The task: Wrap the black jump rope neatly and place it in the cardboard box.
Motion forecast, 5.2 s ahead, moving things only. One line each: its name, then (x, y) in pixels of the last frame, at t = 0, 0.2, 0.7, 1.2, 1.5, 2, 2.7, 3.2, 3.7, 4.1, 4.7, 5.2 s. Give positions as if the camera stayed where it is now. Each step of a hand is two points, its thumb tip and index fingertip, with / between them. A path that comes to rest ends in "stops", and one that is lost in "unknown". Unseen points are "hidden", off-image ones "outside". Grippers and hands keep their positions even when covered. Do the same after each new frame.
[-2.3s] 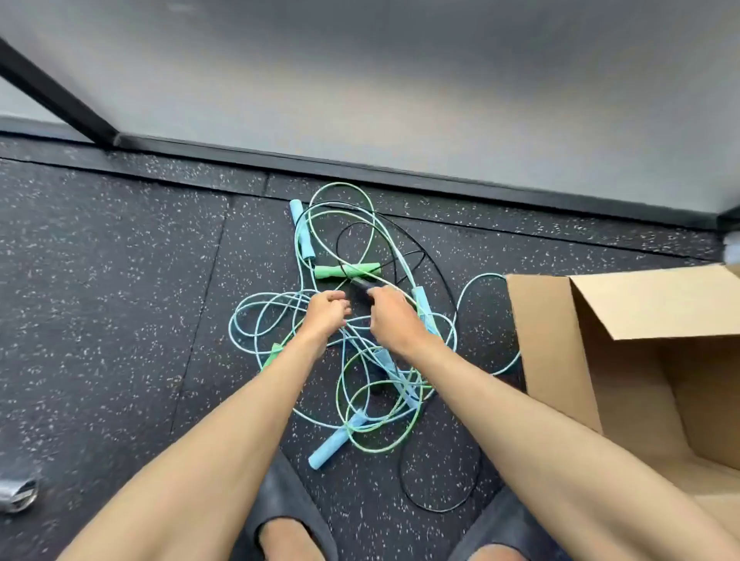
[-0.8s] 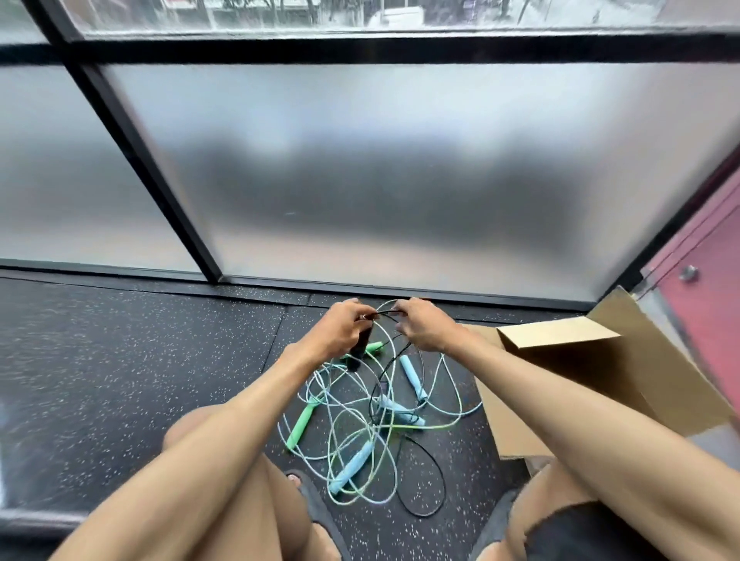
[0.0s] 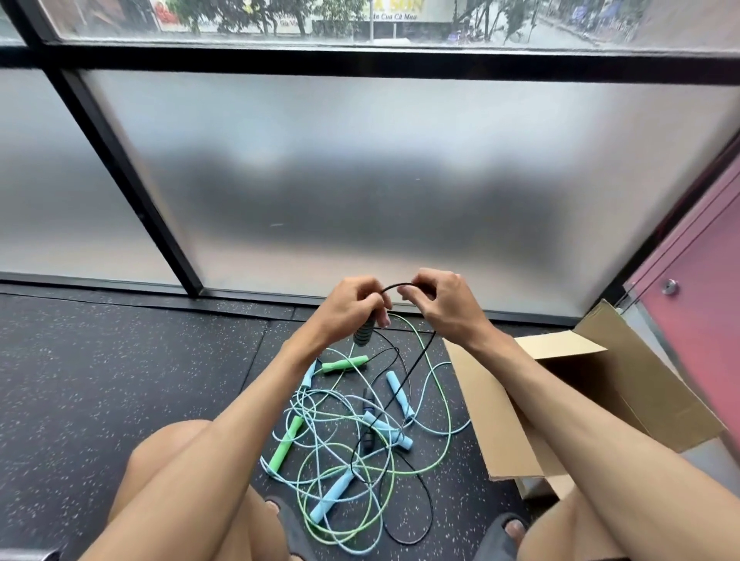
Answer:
black jump rope: (376, 318) (372, 329) (373, 325) (364, 324) (349, 308) (316, 305) (363, 330) (357, 307) (322, 304) (346, 309) (359, 334) (357, 304)
left hand: (377, 300)/(388, 305) (384, 297)/(394, 303) (382, 282)/(390, 294) (363, 256)/(372, 268) (315, 241)/(334, 240) (315, 250)/(330, 263) (386, 276)/(374, 308) (332, 239)/(355, 242) (310, 235)/(333, 246) (354, 256)/(363, 280) (389, 278)/(371, 306) (340, 234)/(355, 245)
right hand: (400, 287)/(410, 300) (403, 287)/(409, 302) (405, 308)/(403, 325) (399, 301)/(404, 324) (387, 339)/(394, 339) (372, 308)/(371, 316) (407, 266)/(411, 282) (385, 314)/(392, 319) (373, 335)/(382, 339) (378, 299)/(379, 310) (394, 270)/(402, 283) (385, 337)/(388, 339)

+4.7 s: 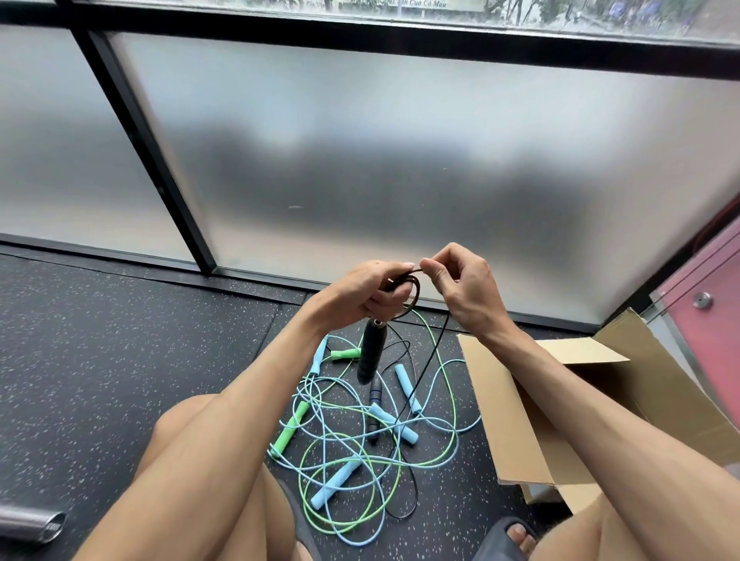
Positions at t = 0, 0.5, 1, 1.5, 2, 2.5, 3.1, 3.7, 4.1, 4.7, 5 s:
black jump rope: (379, 324) (378, 293) (361, 288) (357, 282) (327, 278) (372, 313) (383, 290) (334, 267) (345, 303) (390, 310) (393, 295)
left hand: (415, 268)/(394, 296) (367, 218)/(383, 231) (360, 223)/(353, 242) (327, 206)/(354, 210) (315, 208)/(336, 222) (401, 277)/(407, 303) (383, 231)/(395, 247) (323, 212)/(344, 224) (373, 252)/(379, 275) (410, 262)/(401, 289) (392, 239)/(404, 253)
right hand: (420, 260)/(427, 275) (403, 329)/(406, 332) (391, 326)/(399, 284) (390, 361)/(391, 357) (394, 304)/(390, 313) (430, 251)/(427, 269) (421, 280)/(426, 286) (391, 320)/(400, 324) (412, 281)/(411, 297) (436, 257)/(438, 272) (418, 288)/(421, 299)

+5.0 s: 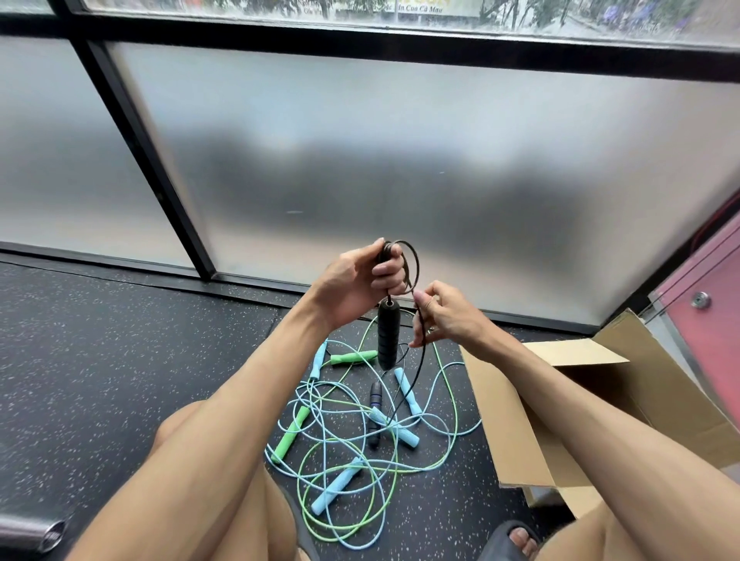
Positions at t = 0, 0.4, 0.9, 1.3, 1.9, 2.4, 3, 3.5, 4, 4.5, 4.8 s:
black jump rope: (391, 298) (359, 274) (339, 287) (374, 310) (383, 280) (360, 271) (336, 263) (329, 264) (375, 311) (393, 286) (382, 269)
left hand: (389, 243)/(401, 257) (346, 224)/(365, 229) (358, 238)/(363, 256) (404, 269)/(398, 307) (380, 231)/(394, 244) (359, 226)/(373, 231) (328, 212)/(341, 222) (335, 224)/(342, 238) (399, 275)/(400, 307) (390, 242)/(396, 259) (371, 225)/(392, 233)
right hand: (416, 291)/(419, 302) (400, 349)/(402, 347) (397, 302)/(398, 315) (422, 269)/(420, 283) (411, 305)/(407, 316) (396, 330)/(400, 329) (394, 347)/(399, 346) (388, 316)/(386, 330) (431, 263)/(422, 277) (417, 283)/(418, 299) (400, 339)/(401, 338)

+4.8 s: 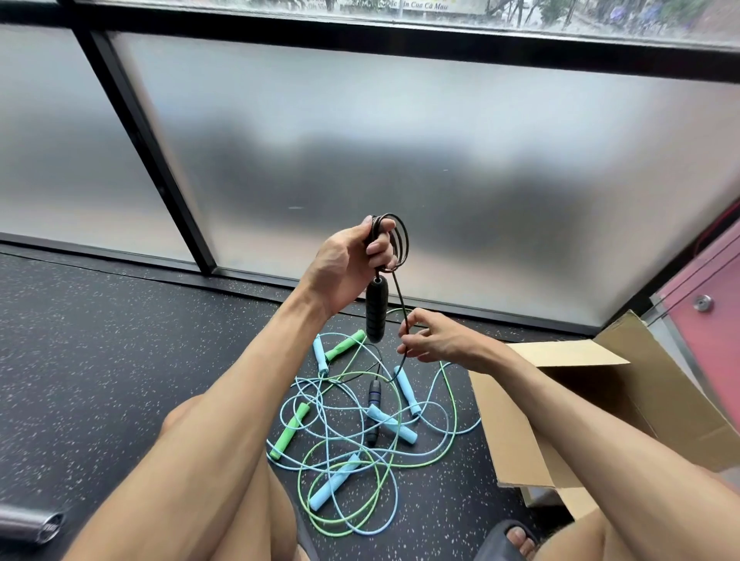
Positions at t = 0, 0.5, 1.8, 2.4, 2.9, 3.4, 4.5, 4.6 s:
black jump rope: (385, 266) (345, 252) (381, 314) (401, 279) (366, 260) (343, 254) (379, 306) (389, 307)
left hand: (374, 222)/(396, 230) (343, 211)/(359, 220) (405, 281)/(401, 315) (395, 237)/(419, 249) (357, 214)/(376, 224) (330, 209)/(348, 218) (411, 267)/(401, 303) (419, 266)/(400, 305)
right hand: (401, 337)/(402, 336) (386, 322)/(396, 341) (441, 250)/(439, 277) (419, 282)/(410, 310) (400, 299)/(405, 322) (385, 323)/(390, 333) (426, 262)/(422, 284) (427, 260)/(424, 280)

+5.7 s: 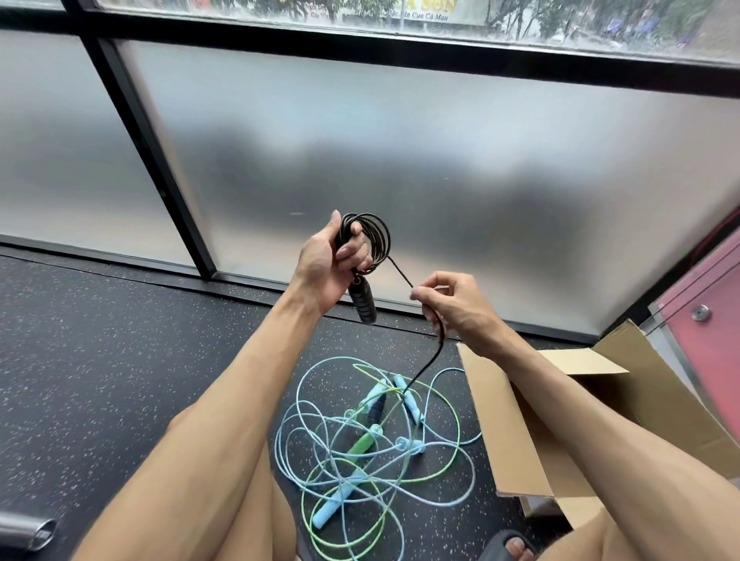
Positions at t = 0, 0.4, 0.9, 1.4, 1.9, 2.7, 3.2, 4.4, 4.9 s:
black jump rope: (367, 254) (371, 265) (372, 254) (337, 238) (368, 268) (401, 288) (370, 254) (389, 302) (399, 319)
left hand: (343, 214)/(361, 235) (356, 226)/(371, 246) (349, 221)/(372, 228) (331, 207)/(348, 221) (387, 256)/(384, 272) (403, 240)/(396, 272) (355, 215)/(381, 227) (405, 283)/(392, 305) (416, 283)/(399, 310)
right hand: (414, 291)/(417, 299) (436, 255)/(435, 265) (416, 305)/(418, 316) (401, 337)/(406, 335) (416, 280)/(417, 290) (419, 298)/(411, 312) (406, 312)/(410, 320) (408, 296)/(406, 297) (440, 295)/(425, 294)

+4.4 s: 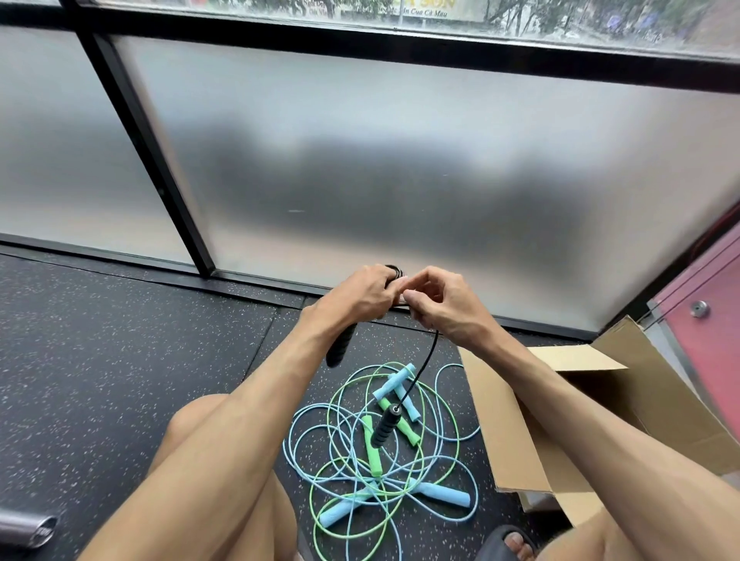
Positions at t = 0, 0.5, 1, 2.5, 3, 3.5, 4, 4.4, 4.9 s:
black jump rope: (387, 298) (398, 315) (400, 283) (449, 348) (556, 381) (633, 408) (602, 421) (563, 414) (548, 415)
left hand: (404, 280)/(391, 301) (414, 279)/(397, 306) (394, 234)/(411, 250) (455, 320)/(450, 341) (567, 335)/(564, 369) (646, 392)/(638, 417) (603, 407)/(588, 425) (552, 386)/(542, 393) (543, 380)/(527, 388)
right hand: (407, 292)/(405, 293) (439, 291)/(424, 290) (413, 334)/(401, 326) (453, 350)/(454, 330) (572, 364)/(576, 375) (651, 391)/(649, 406) (612, 406)/(621, 416) (570, 390)/(576, 401) (558, 421)/(571, 416)

